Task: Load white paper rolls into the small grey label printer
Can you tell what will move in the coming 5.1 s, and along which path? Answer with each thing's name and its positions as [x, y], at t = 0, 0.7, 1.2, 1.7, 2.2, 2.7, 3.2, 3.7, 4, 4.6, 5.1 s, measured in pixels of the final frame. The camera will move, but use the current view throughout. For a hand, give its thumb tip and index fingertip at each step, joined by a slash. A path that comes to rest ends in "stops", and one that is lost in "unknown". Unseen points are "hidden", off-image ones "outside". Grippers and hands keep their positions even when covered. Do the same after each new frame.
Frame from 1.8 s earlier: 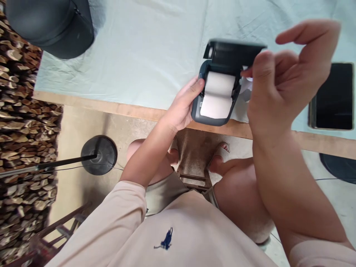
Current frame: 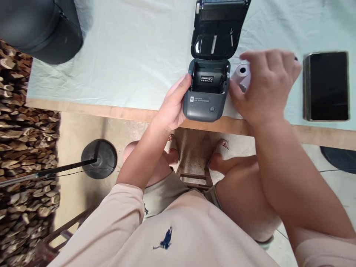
small grey label printer: [207, 88] [209, 89] [210, 95] [211, 95] [208, 90] stops
white paper roll with narrow core: [241, 76] [267, 53] [219, 80] [219, 87] [208, 89] [206, 87] [204, 89] [205, 90] [204, 90] [208, 93] [204, 108]
left hand: [189, 73]/[208, 78] [193, 74]/[208, 77] [200, 80]/[210, 73] [200, 80]/[210, 75] [202, 85]/[204, 78] [201, 90]/[201, 77] [205, 92]/[200, 80] [207, 98]/[202, 76] [206, 97]/[201, 76] [209, 108]/[204, 76] [198, 88]/[201, 73]
right hand: [233, 84]/[244, 61] [265, 69]/[304, 6] [225, 95]/[218, 76] [224, 94]/[216, 81] [211, 97]/[211, 97] [214, 94]/[233, 62] [210, 97]/[232, 62] [215, 98]/[237, 57] [212, 105]/[232, 55] [241, 78]/[256, 25] [219, 79]/[223, 54]

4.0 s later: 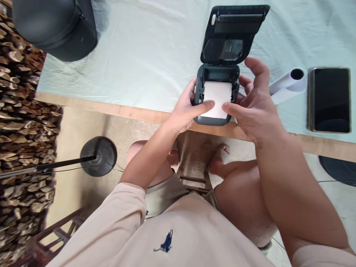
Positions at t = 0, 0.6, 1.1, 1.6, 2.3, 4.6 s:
thin white paper roll with wide black core: [288, 82] [288, 82] [288, 82] [288, 82] hidden [281, 59]
white paper roll with narrow core: [217, 95] [220, 97] [216, 112] [214, 108] [222, 91] [246, 89]
left hand: [217, 101]/[211, 81] [219, 112]/[214, 81] [211, 92]/[212, 78] [192, 77]/[210, 80] [205, 79]/[216, 83] [201, 79]/[212, 76]
right hand: [222, 109]/[244, 64] [252, 85]/[269, 38] [232, 85]/[235, 62] unknown

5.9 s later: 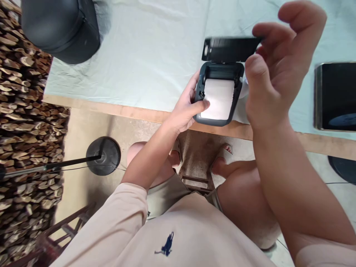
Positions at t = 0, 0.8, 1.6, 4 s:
thin white paper roll with wide black core: [219, 93] [212, 115] [222, 90] [266, 70]
left hand: [212, 103]/[209, 69] [200, 78]/[215, 71] [206, 77]/[221, 73] [206, 79]/[221, 73]

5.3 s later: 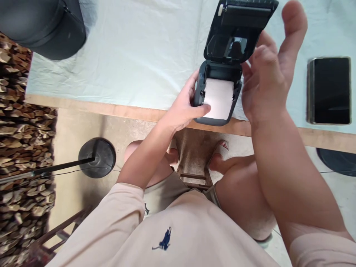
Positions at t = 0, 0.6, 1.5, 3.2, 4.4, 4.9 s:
thin white paper roll with wide black core: [265, 65] [265, 65] [265, 65] [265, 65] [333, 58] [265, 66]
white paper roll with narrow core: [219, 93] [210, 112] [209, 107] [283, 62] [250, 75] [250, 75]
left hand: [212, 107]/[210, 67] [207, 82]/[213, 73] [192, 75]/[209, 75] [203, 76]/[217, 65] [204, 76]/[215, 67] [204, 77]/[218, 71]

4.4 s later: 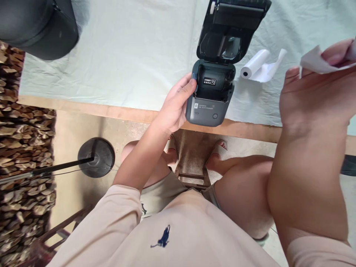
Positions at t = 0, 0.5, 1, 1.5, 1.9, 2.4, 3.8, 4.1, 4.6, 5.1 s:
small grey label printer: [211, 91] [209, 92] [211, 94] [211, 94] [210, 93] [211, 94] [213, 98] [213, 95] [212, 93] [210, 94]
thin white paper roll with wide black core: [328, 59] [258, 69] [256, 69] [261, 64] [253, 70] [257, 68] [215, 98] [210, 114] [210, 114] [209, 106]
left hand: [196, 77]/[207, 67] [195, 78]/[210, 72] [197, 82]/[211, 76] [196, 80]/[211, 76] [195, 78]/[212, 76] [197, 83]/[210, 75] [206, 107]/[207, 69] [206, 98]/[207, 70] [187, 73]/[208, 79] [190, 69]/[210, 82]
right hand: outside/[346, 41] [271, 71]/[251, 66] [272, 60]/[268, 57] [273, 59]/[258, 64] [255, 79]/[248, 73] [244, 82]/[256, 63] [257, 76]/[276, 41] [232, 79]/[235, 62] [222, 83]/[231, 59] [219, 100]/[256, 39]

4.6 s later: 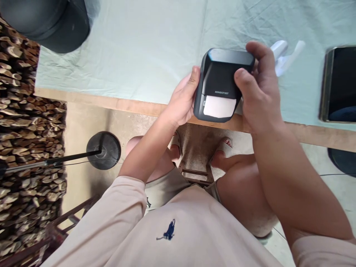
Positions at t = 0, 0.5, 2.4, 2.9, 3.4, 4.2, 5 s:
thin white paper roll with wide black core: [219, 107] [218, 99] [320, 66] stops
white paper roll with narrow core: [279, 50] [279, 50] [279, 50] [260, 58] [246, 64] [212, 82] [212, 101]
left hand: [198, 62]/[219, 70] [202, 58]/[222, 73] [206, 69]/[219, 66] [204, 73]/[217, 67] [205, 72]/[218, 65] [204, 69]/[216, 67] [215, 91]/[214, 59]
right hand: [235, 73]/[245, 47] [230, 91]/[276, 24] [268, 70]/[299, 35] [254, 69]/[282, 30] unknown

